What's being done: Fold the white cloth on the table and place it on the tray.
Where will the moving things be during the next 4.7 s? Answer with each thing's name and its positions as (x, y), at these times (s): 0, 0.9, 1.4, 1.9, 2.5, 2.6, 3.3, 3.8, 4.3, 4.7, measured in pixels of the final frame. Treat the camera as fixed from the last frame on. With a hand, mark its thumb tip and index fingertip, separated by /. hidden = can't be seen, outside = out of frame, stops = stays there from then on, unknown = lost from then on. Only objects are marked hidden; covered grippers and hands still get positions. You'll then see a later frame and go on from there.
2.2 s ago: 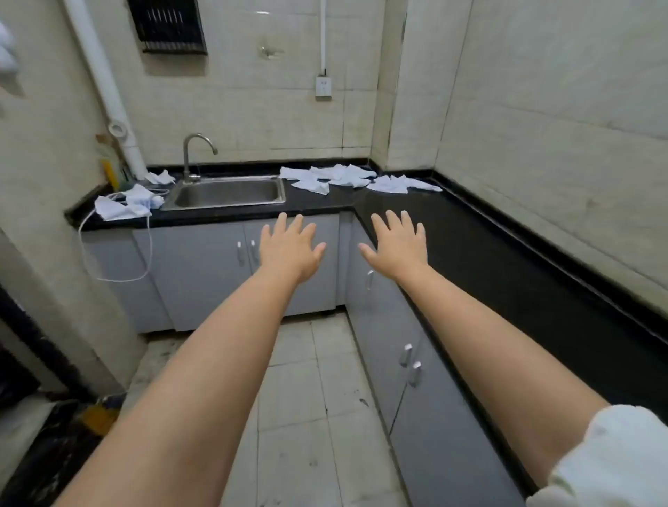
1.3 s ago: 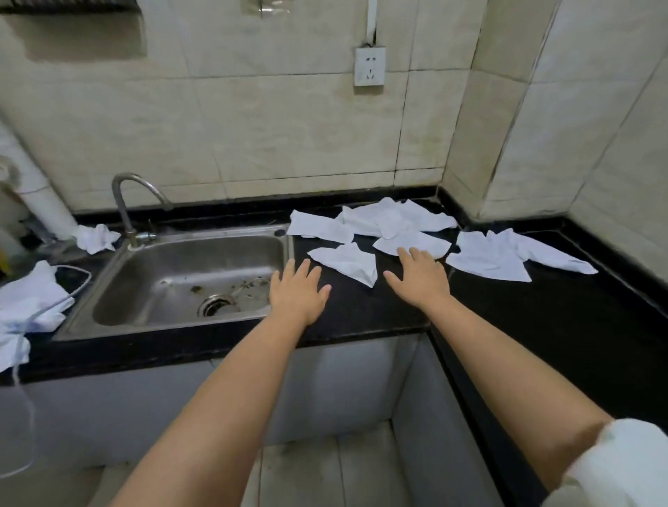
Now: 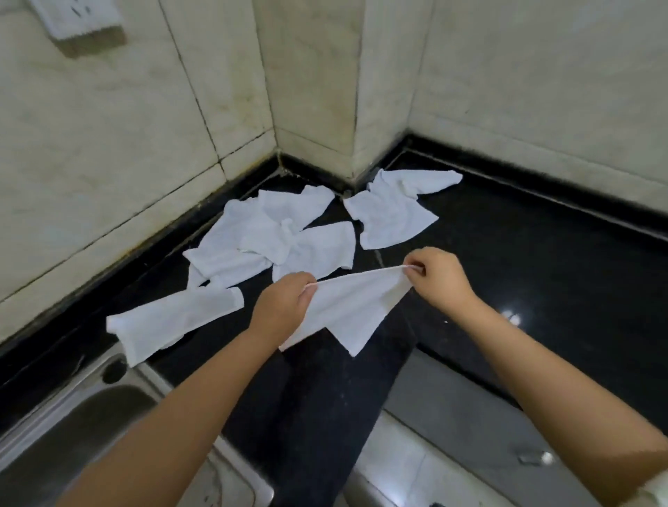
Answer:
white cloth: (350, 305) (605, 379) (591, 360) (589, 363) (613, 338) (597, 351) (600, 351) (563, 322) (562, 323) (558, 325)
left hand: (313, 282)/(310, 286) (527, 374)/(524, 373) (537, 303)/(531, 304) (536, 307)/(534, 303) (526, 337)/(519, 339) (491, 367)/(510, 360) (584, 347)/(578, 317) (476, 307)/(468, 292) (485, 314)/(481, 302) (532, 349)/(527, 348)
right hand: (408, 264)/(403, 268) outside/(651, 436) outside/(652, 355) (667, 365)/(652, 362) outside (648, 444)/(649, 427) outside/(664, 408) (505, 354)/(520, 344) (510, 355)/(525, 348) (582, 396)/(568, 373)

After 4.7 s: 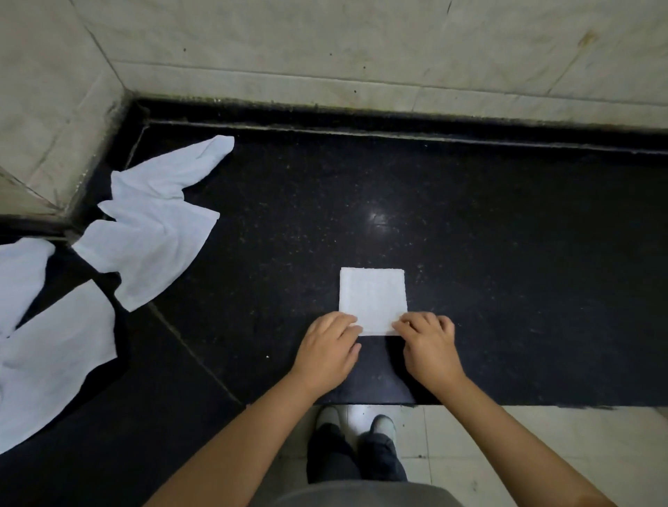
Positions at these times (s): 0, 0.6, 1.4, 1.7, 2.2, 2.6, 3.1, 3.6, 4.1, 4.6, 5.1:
white cloth: (373, 300) (519, 326) outside outside outside outside outside hidden hidden hidden hidden
left hand: (356, 345)/(355, 337) (486, 310)/(478, 305) outside outside outside outside outside outside unknown
right hand: (415, 356)/(398, 339) (549, 357)/(535, 340) outside outside outside outside outside outside outside outside outside

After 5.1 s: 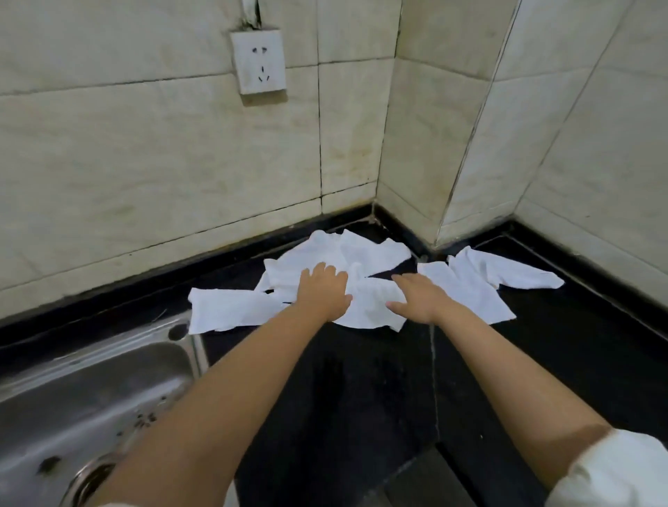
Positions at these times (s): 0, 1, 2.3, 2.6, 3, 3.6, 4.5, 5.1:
white cloth: (369, 303) (485, 305) outside outside outside outside outside outside
left hand: (349, 290)/(339, 271) (469, 264)/(466, 270) (624, 447)/(617, 446) (617, 439)/(600, 440) (603, 429)/(587, 430) (602, 436)/(598, 431) outside/(587, 504) outside/(633, 473)
right hand: (385, 302)/(394, 275) (576, 290)/(562, 286) outside outside outside outside outside outside

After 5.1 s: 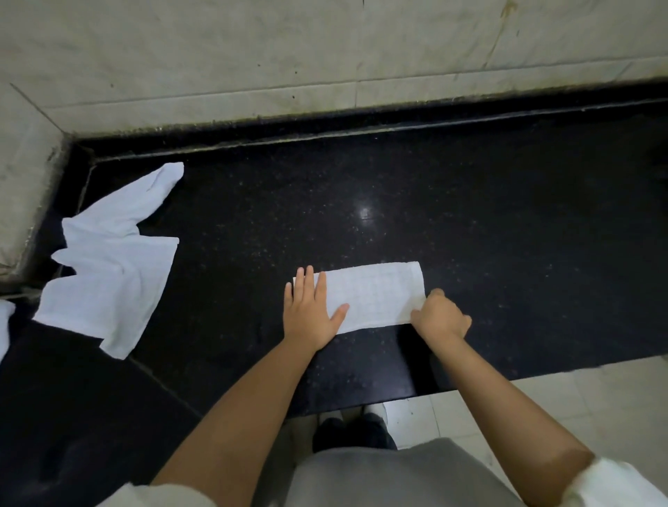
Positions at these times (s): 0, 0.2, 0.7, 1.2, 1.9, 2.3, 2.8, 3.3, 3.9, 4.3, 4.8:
white cloth: (360, 298) (361, 298) (320, 295) (317, 299) (325, 301) (328, 302) (328, 303) (325, 301) (475, 330) outside outside
left hand: (343, 300)/(318, 267) (343, 298)/(317, 266) (266, 310)/(252, 284) (263, 326)/(259, 303) (330, 359)/(322, 354) (318, 314)/(315, 284) (314, 299)/(312, 279) (328, 349)/(315, 339) (431, 332)/(430, 331) outside outside
right hand: (427, 312)/(434, 305) (421, 314)/(423, 314) (314, 314)/(311, 315) (323, 312)/(315, 310) (360, 330)/(354, 327) (349, 272)/(342, 253) (359, 288)/(351, 274) (368, 339)/(370, 342) (492, 330)/(476, 320) outside outside

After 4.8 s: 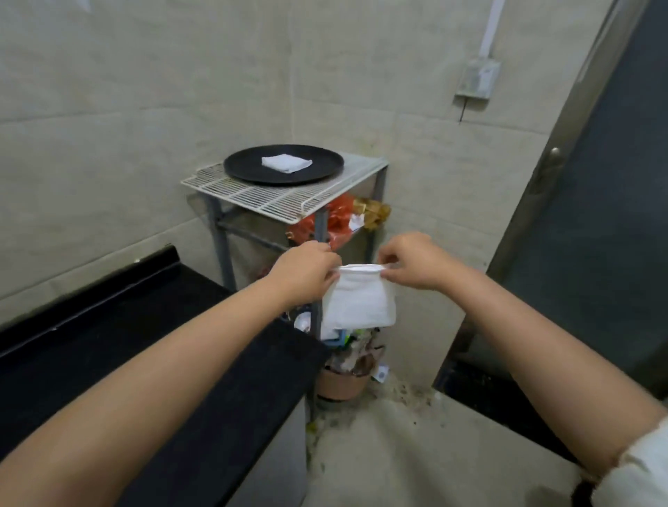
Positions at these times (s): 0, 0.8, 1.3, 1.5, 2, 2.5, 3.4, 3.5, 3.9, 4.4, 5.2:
white cloth: (359, 297) (298, 114) (297, 147) (298, 150) (302, 150) hidden hidden hidden hidden hidden hidden
left hand: (338, 267)/(332, 265) (279, 113)/(275, 114) (288, 158)/(282, 156) (293, 164)/(286, 165) (258, 158)/(238, 149) (4, 488)/outside unknown
right hand: (380, 265)/(377, 262) (306, 114)/(300, 115) (304, 153)/(298, 157) (307, 159)/(302, 164) (278, 152)/(261, 141) (60, 397)/outside unknown

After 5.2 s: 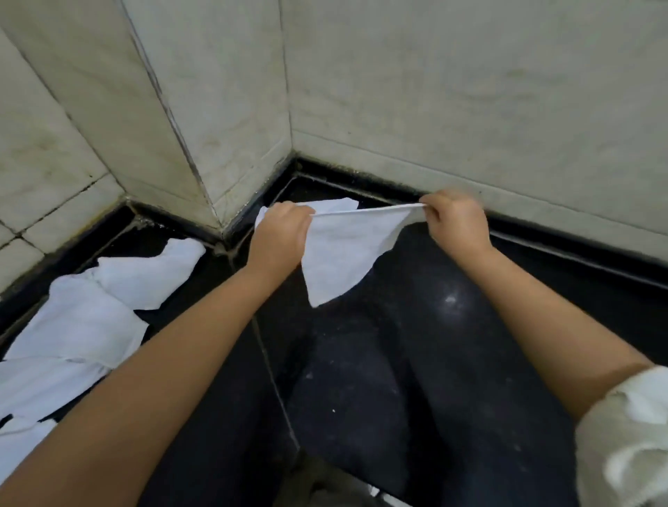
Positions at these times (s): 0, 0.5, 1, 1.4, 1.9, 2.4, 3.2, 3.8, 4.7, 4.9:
white cloth: (347, 247) (469, 378) (465, 386) (461, 383) (504, 330) (481, 395) (479, 394) (442, 372) (437, 375) (437, 375)
left hand: (305, 215)/(305, 218) (399, 380)/(392, 385) (418, 332)/(413, 332) (420, 320)/(414, 321) (441, 296)/(433, 297) (410, 401)/(395, 406) (452, 385)/(443, 345) (362, 354)/(358, 331) (415, 421)/(409, 414) (408, 446)/(407, 421)
right hand: (434, 212)/(426, 210) (534, 446)/(533, 457) (539, 385)/(526, 384) (531, 377)/(517, 369) (585, 354)/(579, 354) (537, 462)/(530, 465) (543, 441)/(547, 446) (408, 404)/(407, 397) (471, 468)/(458, 436) (468, 429)/(465, 441)

